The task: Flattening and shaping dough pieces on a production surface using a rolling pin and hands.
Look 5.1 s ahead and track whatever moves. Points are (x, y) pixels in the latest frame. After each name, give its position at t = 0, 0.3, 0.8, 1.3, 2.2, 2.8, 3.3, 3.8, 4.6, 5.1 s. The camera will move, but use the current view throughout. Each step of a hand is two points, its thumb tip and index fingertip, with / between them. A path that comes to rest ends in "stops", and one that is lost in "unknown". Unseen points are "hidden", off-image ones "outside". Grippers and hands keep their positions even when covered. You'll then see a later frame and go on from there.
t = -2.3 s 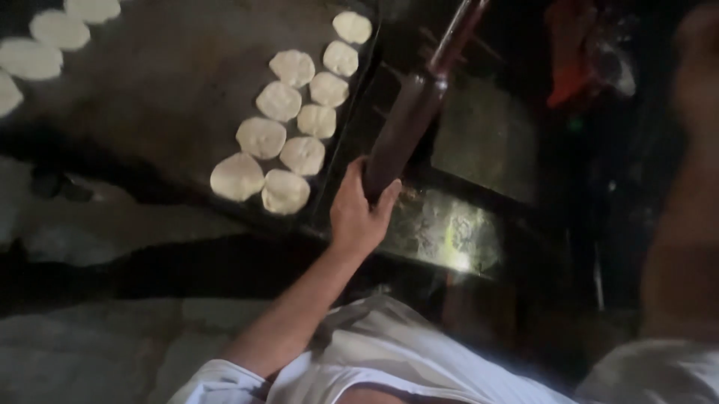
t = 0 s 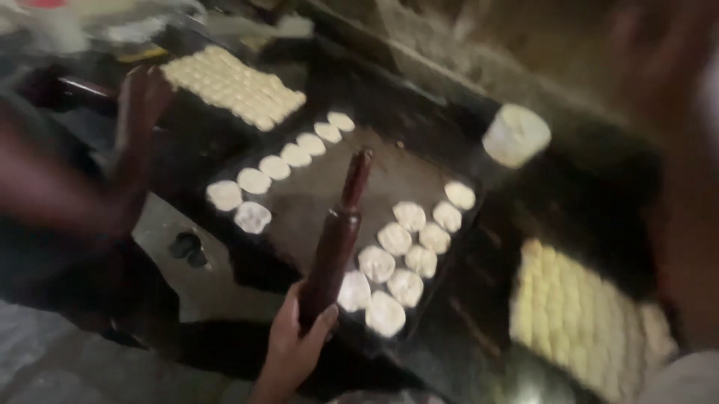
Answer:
dark wooden rolling pin: (337, 241) (372, 240) (459, 311) (516, 373) (498, 359) (498, 361) (503, 344) (525, 344) (513, 340) (509, 333)
left hand: (333, 310)/(322, 285) (369, 311)/(360, 296) (430, 368)/(419, 349) outside/(461, 382) outside/(469, 386) outside/(465, 387) (491, 403)/(474, 385) outside/(490, 377) outside/(489, 378) outside/(484, 382)

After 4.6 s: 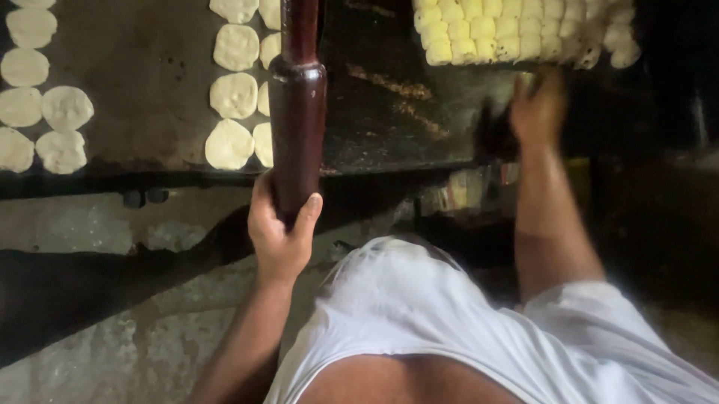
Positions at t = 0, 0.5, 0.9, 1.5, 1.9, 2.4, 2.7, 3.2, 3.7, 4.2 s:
dark wooden rolling pin: (298, 101) (301, 88) (331, 95) (357, 95) (337, 86) (330, 89) (342, 90) (354, 99) (354, 101) (341, 95)
small dough ball: (625, 54) (625, 54) (625, 54) (625, 54) (625, 54) (699, 59) (693, 47) (716, 32) (716, 32) hidden
left hand: (318, 193)/(292, 171) (324, 187)/(303, 170) (342, 192)/(322, 174) (355, 180)/(335, 162) (344, 169)/(328, 160) (349, 166)/(338, 163) (359, 165)/(343, 160) (370, 170)/(354, 163) (367, 172)/(346, 167) (360, 171)/(345, 175)
right hand: (501, 76)/(514, 67) (370, 127)/(373, 100) (606, 109)/(615, 106) (630, 129)/(648, 117) (633, 213)/(645, 202) (676, 88)/(693, 64) (690, 72)/(701, 50) outside outside outside

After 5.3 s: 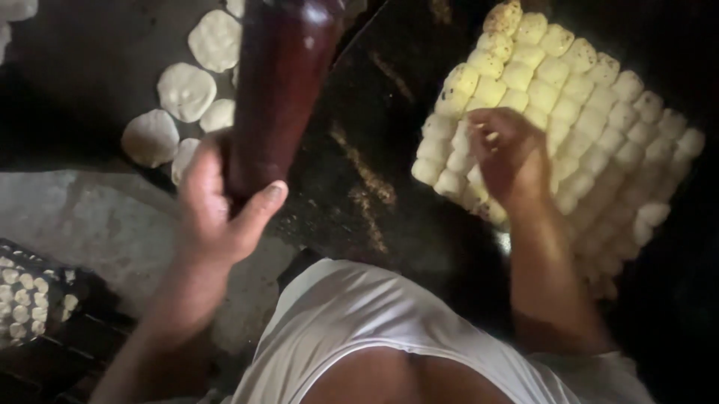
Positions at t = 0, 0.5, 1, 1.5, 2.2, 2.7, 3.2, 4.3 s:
dark wooden rolling pin: (286, 62) (298, 86) (301, 97) (310, 96) (323, 129) (298, 124) (310, 123) (319, 97)
left hand: (279, 187)/(250, 147) (285, 194)/(263, 159) (292, 200)/(268, 168) (301, 194)/(278, 166) (326, 178)/(293, 141) (302, 197)/(275, 167) (307, 196)/(284, 169) (287, 196)/(272, 159)
right hand: (464, 132)/(461, 120) (492, 108)/(490, 101) (448, 86)/(447, 81) (469, 79)/(475, 64) (332, 250)/(305, 221) (312, 242)/(292, 234) (441, 212)/(440, 207) (434, 216)/(434, 207)

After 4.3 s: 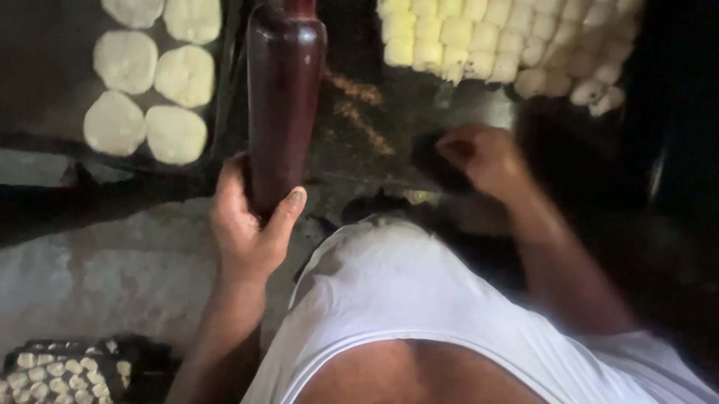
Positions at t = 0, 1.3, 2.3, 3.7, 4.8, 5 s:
dark wooden rolling pin: (286, 73) (300, 80) (348, 80) (357, 61) (353, 70) (352, 70)
small dough ball: (608, 101) (608, 101) (608, 101) (608, 101) (613, 127) (607, 133)
left hand: (300, 191)/(268, 160) (301, 187)/(274, 161) (332, 183)/(313, 155) (341, 167)/(321, 148) (345, 163)/(327, 147) (345, 161)/(327, 146)
right hand: (449, 151)/(446, 142) (577, 63)/(581, 58) (617, 197)/(610, 178) (584, 222)/(571, 214) (586, 145)/(597, 130) (586, 149)/(593, 137)

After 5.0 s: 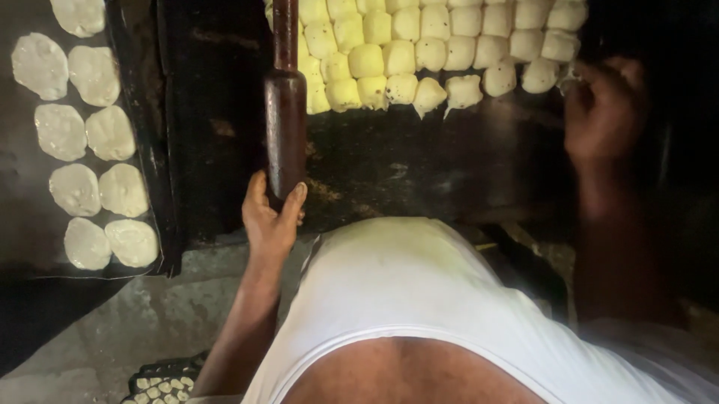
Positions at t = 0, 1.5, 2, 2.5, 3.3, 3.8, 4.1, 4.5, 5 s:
dark wooden rolling pin: (285, 103) (281, 101) (261, 121) (193, 136) (168, 161) (175, 160) (182, 152) (217, 150) (223, 146)
small dough ball: (570, 79) (527, 33) stops
left hand: (303, 185)/(287, 176) (301, 165)/(288, 160) (283, 201)/(266, 188) (233, 224)/(222, 210) (206, 245)/(188, 225) (213, 244)/(194, 223) (219, 237)/(202, 217) (240, 235)/(223, 215) (247, 232)/(230, 213)
right hand: (576, 94)/(578, 78) (564, 173)/(540, 157) (485, 154)/(528, 116) (284, 186)/(285, 166) (425, 23)/(422, 23) (368, 122)/(362, 110) (413, 197)/(412, 183) (525, 120)/(523, 101) (559, 85)/(567, 65)

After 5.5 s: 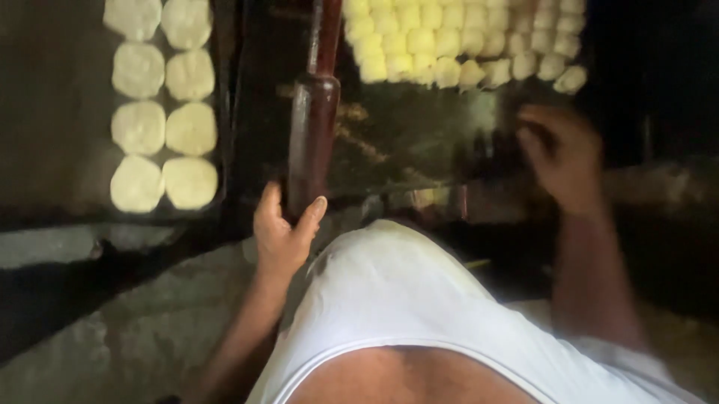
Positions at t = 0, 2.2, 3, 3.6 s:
dark wooden rolling pin: (315, 110) (323, 117) (300, 79) (293, 77)
left hand: (322, 199)/(304, 196) (345, 176)/(307, 167) (320, 154)/(290, 140) (315, 151)/(298, 150)
right hand: (519, 137)/(520, 117) outside outside outside

